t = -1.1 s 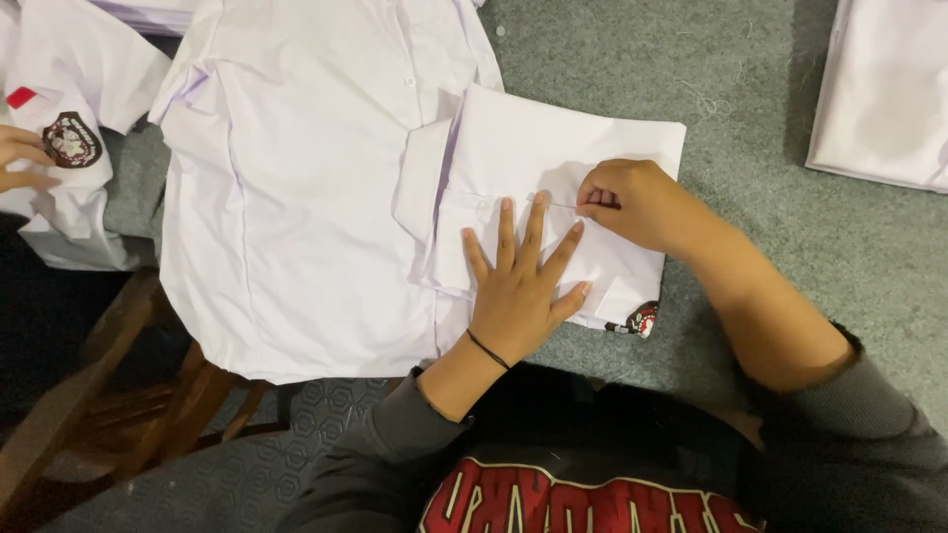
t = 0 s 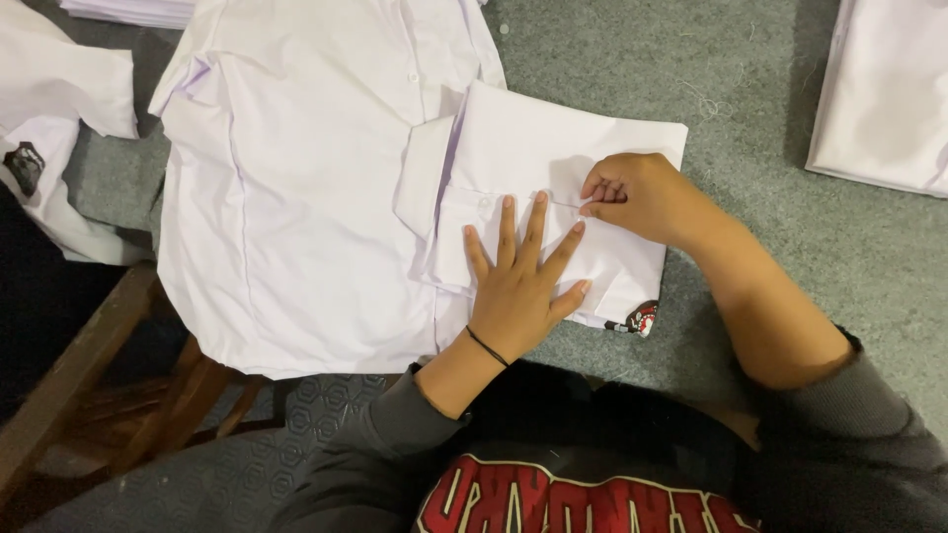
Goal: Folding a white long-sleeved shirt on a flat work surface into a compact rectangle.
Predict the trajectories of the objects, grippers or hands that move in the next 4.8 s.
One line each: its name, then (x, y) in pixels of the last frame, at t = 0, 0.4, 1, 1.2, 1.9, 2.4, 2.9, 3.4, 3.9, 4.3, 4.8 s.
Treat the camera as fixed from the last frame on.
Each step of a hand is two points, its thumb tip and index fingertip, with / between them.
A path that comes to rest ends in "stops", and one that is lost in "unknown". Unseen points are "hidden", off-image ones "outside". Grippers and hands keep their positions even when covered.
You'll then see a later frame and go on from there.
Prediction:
left hand: (586, 285)/(581, 224) (584, 287)/(582, 226) (553, 311)/(543, 245) (495, 315)/(464, 245) (425, 287)/(414, 269) (443, 274)/(434, 261) (435, 266)/(443, 262) (432, 270)/(448, 265) (427, 281)/(442, 278) (414, 279)/(419, 283) (633, 338)/(651, 296)

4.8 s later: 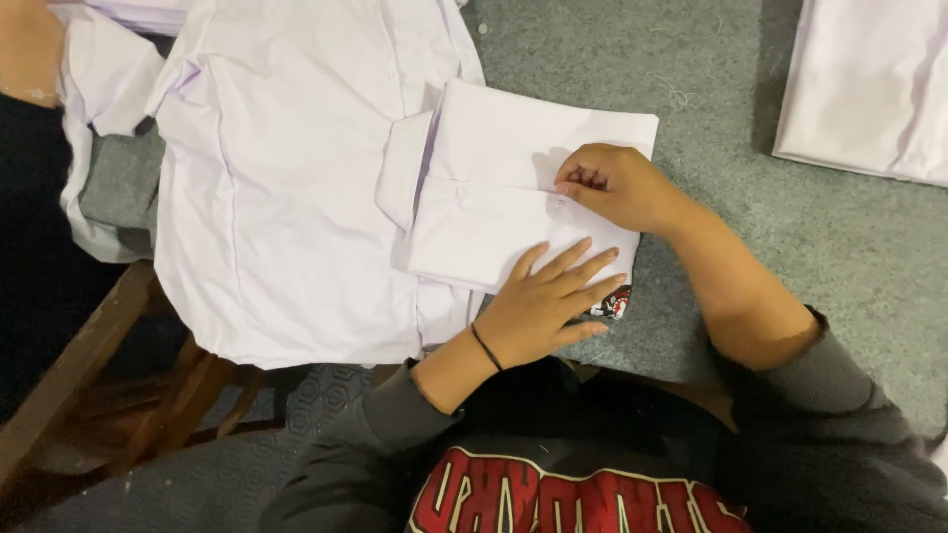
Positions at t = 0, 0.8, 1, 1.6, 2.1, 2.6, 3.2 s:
left hand: (602, 319)/(619, 277) (597, 318)/(623, 293) (598, 319)/(624, 294) (596, 319)/(625, 293) (594, 319)/(623, 295) (420, 267)/(379, 236) (462, 243)/(449, 206)
right hand: (565, 189)/(562, 182) (630, 270)/(638, 260) (642, 259)/(651, 253) (666, 241)/(664, 228) (642, 235)/(643, 225) (524, 314)/(512, 277) (535, 245)/(514, 190)

